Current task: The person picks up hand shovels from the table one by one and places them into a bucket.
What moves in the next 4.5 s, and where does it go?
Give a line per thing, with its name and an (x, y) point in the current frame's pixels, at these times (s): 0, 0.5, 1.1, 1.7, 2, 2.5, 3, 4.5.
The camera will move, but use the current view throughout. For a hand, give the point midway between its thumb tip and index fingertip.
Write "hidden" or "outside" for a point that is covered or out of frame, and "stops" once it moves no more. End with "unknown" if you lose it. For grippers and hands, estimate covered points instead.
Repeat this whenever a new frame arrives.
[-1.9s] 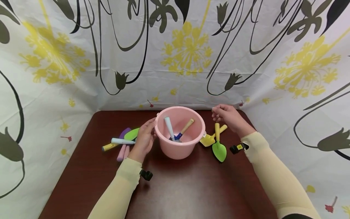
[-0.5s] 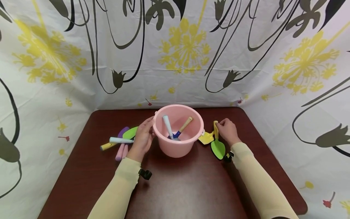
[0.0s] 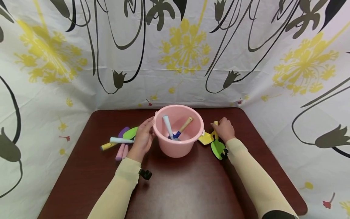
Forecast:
green trowel with yellow handle: (217, 141) (217, 141) (218, 141) (217, 141) (217, 139) (217, 136) (220, 129) (203, 113)
right hand: (219, 125) (220, 127) (222, 126) (223, 124) (224, 122) (228, 118) (232, 110) (218, 91)

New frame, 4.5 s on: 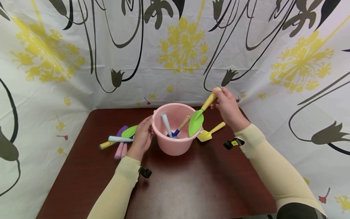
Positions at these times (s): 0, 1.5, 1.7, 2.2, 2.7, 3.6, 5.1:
green trowel with yellow handle: (202, 111) (184, 120) (182, 123) (180, 129) (176, 131) (173, 135) (171, 136)
right hand: (216, 90) (179, 105) (177, 110) (171, 119) (165, 121) (165, 132) (202, 103)

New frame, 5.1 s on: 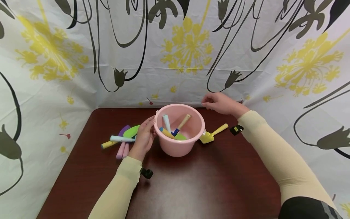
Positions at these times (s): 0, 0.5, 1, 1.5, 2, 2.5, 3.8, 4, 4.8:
yellow square shovel: (213, 134) (213, 134) (213, 134) (213, 134) (213, 133) (214, 133) (216, 134) (216, 134) (227, 129)
right hand: (205, 104) (226, 114) (232, 123) (230, 126) (228, 124) (226, 124) (227, 126) (228, 125) (238, 118)

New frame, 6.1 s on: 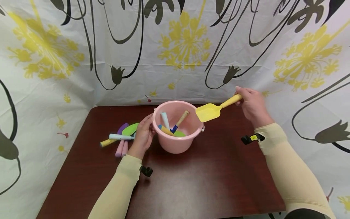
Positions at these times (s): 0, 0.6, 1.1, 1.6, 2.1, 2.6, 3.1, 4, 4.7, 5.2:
yellow square shovel: (220, 108) (207, 109) (198, 115) (191, 121) (185, 125) (182, 127) (180, 128) stops
right hand: (238, 90) (222, 91) (207, 95) (197, 103) (188, 108) (185, 114) (182, 117) (180, 120) (180, 117) (184, 111)

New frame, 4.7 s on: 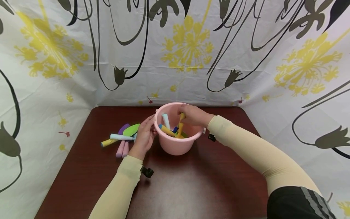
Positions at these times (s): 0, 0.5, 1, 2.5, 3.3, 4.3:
left hand: (159, 115) (159, 115) (159, 115) (160, 116) (160, 116) (127, 124)
right hand: (182, 119) (186, 113) (203, 106) (202, 112) stops

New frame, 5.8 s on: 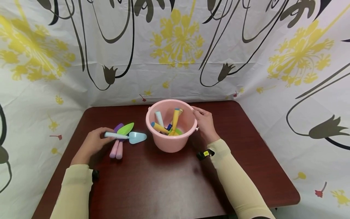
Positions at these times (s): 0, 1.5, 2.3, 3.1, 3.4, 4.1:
light blue trowel: (126, 137) (127, 137) (117, 126) (130, 111) (140, 110) (158, 114)
left hand: (117, 136) (121, 134) (108, 122) (117, 107) (129, 105) (150, 108)

